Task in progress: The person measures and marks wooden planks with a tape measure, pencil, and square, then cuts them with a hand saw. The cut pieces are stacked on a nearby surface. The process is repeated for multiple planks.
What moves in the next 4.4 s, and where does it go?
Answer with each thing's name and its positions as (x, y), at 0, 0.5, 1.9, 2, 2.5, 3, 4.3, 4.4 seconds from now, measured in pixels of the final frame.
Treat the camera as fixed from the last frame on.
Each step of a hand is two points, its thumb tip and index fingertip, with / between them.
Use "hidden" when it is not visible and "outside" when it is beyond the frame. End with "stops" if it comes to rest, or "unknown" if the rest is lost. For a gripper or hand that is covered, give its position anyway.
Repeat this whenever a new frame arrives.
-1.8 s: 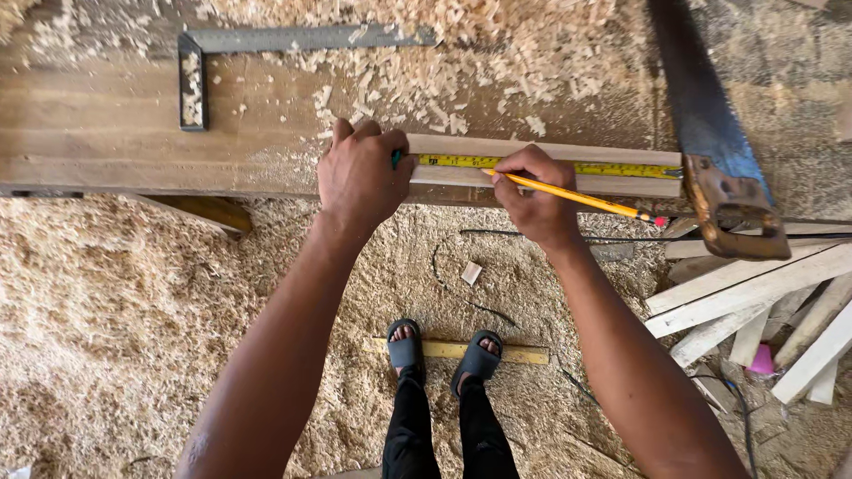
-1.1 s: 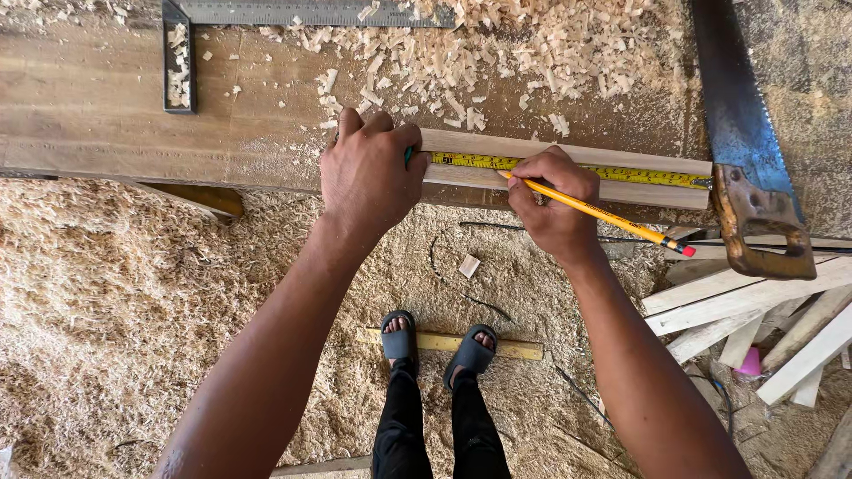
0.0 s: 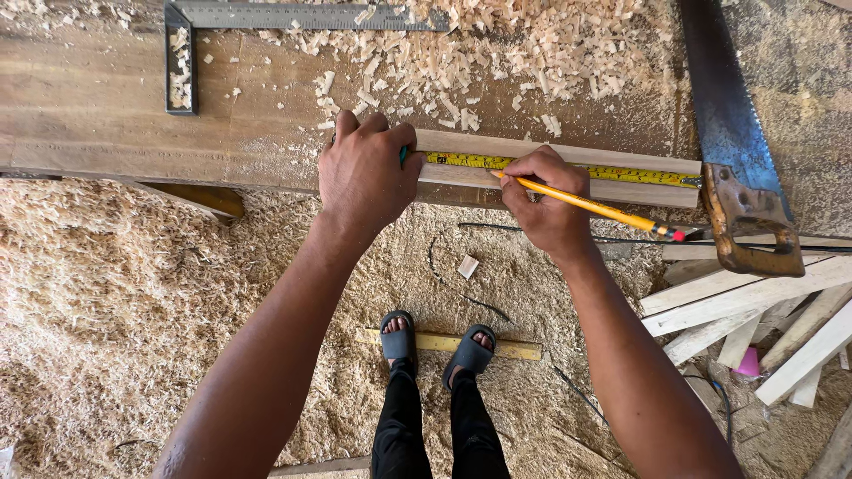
teal and black tape measure: (403, 154) (401, 149) outside outside outside stops
yellow pencil: (587, 205) (578, 221) (309, 19) (313, 34) (389, 90) (460, 92) (627, 171) (623, 172)
metal try square: (273, 16) (273, 16) (273, 16) (273, 16) (289, 52) (390, 31) (594, 104) (600, 104)
short pale wooden plank: (519, 156) (519, 156) (519, 156) (519, 156) (519, 156) (519, 156) (608, 173) (608, 170)
left hand: (419, 160)/(407, 152) (414, 151)/(402, 144) (253, 14)/(242, 3) outside (254, 56)/(228, 20) (333, 59)/(316, 26) (550, 124)/(474, 184) (540, 124)/(470, 184)
right hand: (502, 176)/(507, 174) (540, 163)/(541, 145) outside (285, 14)/(283, 0) (382, 74)/(371, 31) (453, 73)/(455, 35) (618, 161)/(637, 137) (620, 163)/(640, 144)

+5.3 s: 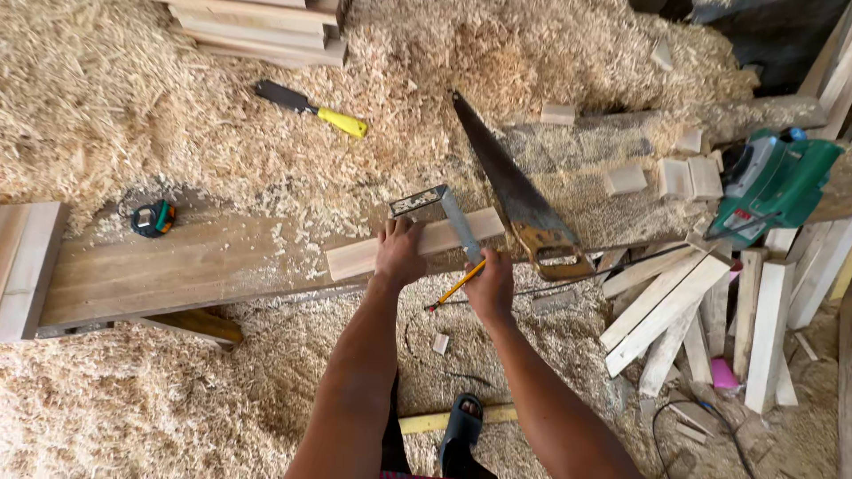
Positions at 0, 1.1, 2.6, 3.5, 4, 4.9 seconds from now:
yellow pencil: (457, 285) (509, 261) (502, 270) (496, 244) (461, 231) (339, 179)
metal try square: (458, 224) (462, 263) (462, 264) (463, 264) (463, 261) (349, 188)
left hand: (419, 256)/(430, 219) (444, 261)/(450, 223) (441, 261)/(450, 226) (439, 262)/(451, 224) (441, 260)/(453, 222) (326, 219)/(337, 182)
right hand: (467, 263)/(483, 251) (483, 238)/(484, 235) (478, 250)/(476, 250) (474, 235)/(473, 234) (458, 263)/(472, 265) (380, 204)/(384, 186)

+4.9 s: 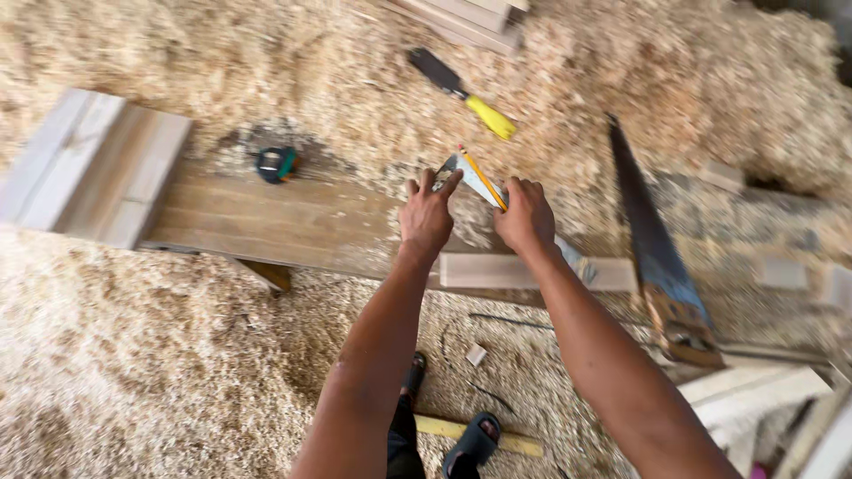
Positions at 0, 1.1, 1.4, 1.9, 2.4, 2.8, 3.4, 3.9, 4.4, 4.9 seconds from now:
yellow pencil: (482, 178) (394, 174) stops
metal try square: (485, 189) (406, 182) stops
short pale wooden plank: (537, 273) (549, 276) (519, 265) (543, 275) (554, 276) (559, 272) stops
hand saw with wooden handle: (660, 259) (660, 259) (660, 259) (668, 244) (713, 314) (707, 327) (692, 341) (689, 362) (688, 373) (689, 381)
left hand: (437, 209)/(461, 174) (496, 247)/(495, 208) (560, 292)/(558, 250) (574, 298)/(581, 258) (601, 309)/(613, 268) (610, 261)/(598, 259) (624, 263)/(598, 257) (625, 264)/(602, 251) (624, 265)/(601, 253) (620, 257)/(603, 250)
right hand: (496, 210)/(507, 193) (500, 229)/(510, 211) (592, 277)/(605, 267) (638, 301)/(655, 288) (677, 363)/(689, 343) (669, 390)/(677, 365) (661, 395)/(669, 369) (681, 425)/(681, 399) (687, 440)/(672, 418) (684, 457)/(689, 431)

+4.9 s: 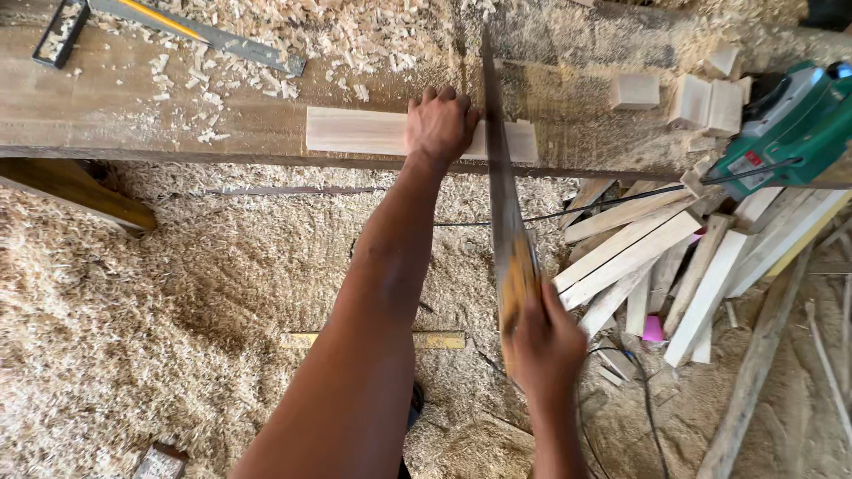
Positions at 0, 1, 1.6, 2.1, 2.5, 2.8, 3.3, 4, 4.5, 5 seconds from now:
hand saw with wooden handle: (505, 200) (503, 231) (500, 152) (500, 143) (504, 210) (505, 248) (503, 245) (496, 193) (499, 167) (499, 180)
right hand: (527, 294)/(536, 269) (528, 338)/(527, 315) (519, 230)/(507, 227) (520, 222)/(510, 229) (511, 319)/(525, 289) (529, 351)/(538, 322) (526, 349)/(523, 325) (508, 296)/(515, 277) (518, 260)/(520, 240) (507, 277)/(513, 261)

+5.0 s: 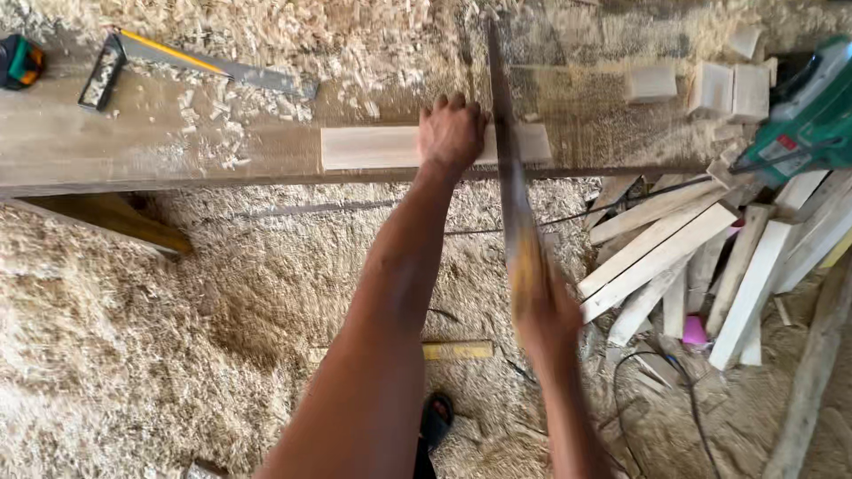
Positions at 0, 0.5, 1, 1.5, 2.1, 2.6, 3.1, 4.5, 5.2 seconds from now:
hand saw with wooden handle: (514, 184) (513, 191) (513, 198) (510, 187) (508, 134) (508, 138) (508, 150) (509, 133) (513, 146)
left hand: (488, 121)/(477, 120) (485, 123)/(478, 117) (485, 123)/(479, 120) (489, 121)/(479, 117) (486, 117)/(479, 116) (486, 114)/(476, 115) (484, 114)/(476, 118) (482, 138)/(475, 122) (476, 115)/(470, 118)
right hand: (530, 282)/(535, 265) (550, 291)/(531, 297) (530, 282)/(524, 284) (538, 281)/(522, 283) (536, 241)/(521, 260) (531, 247)/(529, 263) (530, 266)/(523, 270) (528, 214)/(536, 187) (538, 261)/(530, 255)

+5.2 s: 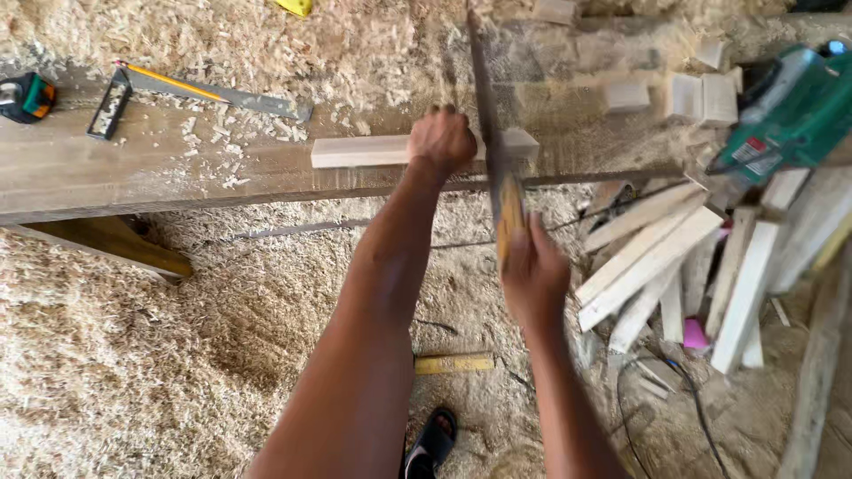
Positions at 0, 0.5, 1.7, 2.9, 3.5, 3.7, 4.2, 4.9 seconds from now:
short pale wooden plank: (423, 149) (423, 155) (429, 138) (428, 137) (411, 140) (406, 145) (396, 156) (393, 179)
hand saw with wooden handle: (497, 157) (495, 155) (493, 149) (492, 161) (490, 138) (500, 205) (556, 94) (560, 61)
left hand: (463, 130)/(457, 134) (469, 141)/(463, 134) (468, 114)/(462, 121) (476, 111)/(466, 121) (474, 113)/(469, 121) (477, 120)/(468, 131) (472, 140)/(468, 149) (475, 174)/(460, 167)
right hand: (526, 264)/(519, 259) (524, 253)/(513, 250) (513, 223)/(511, 208) (521, 249)/(512, 249) (521, 218)/(517, 203) (530, 284)/(529, 267) (603, 135)/(591, 145) (517, 151)/(514, 133)

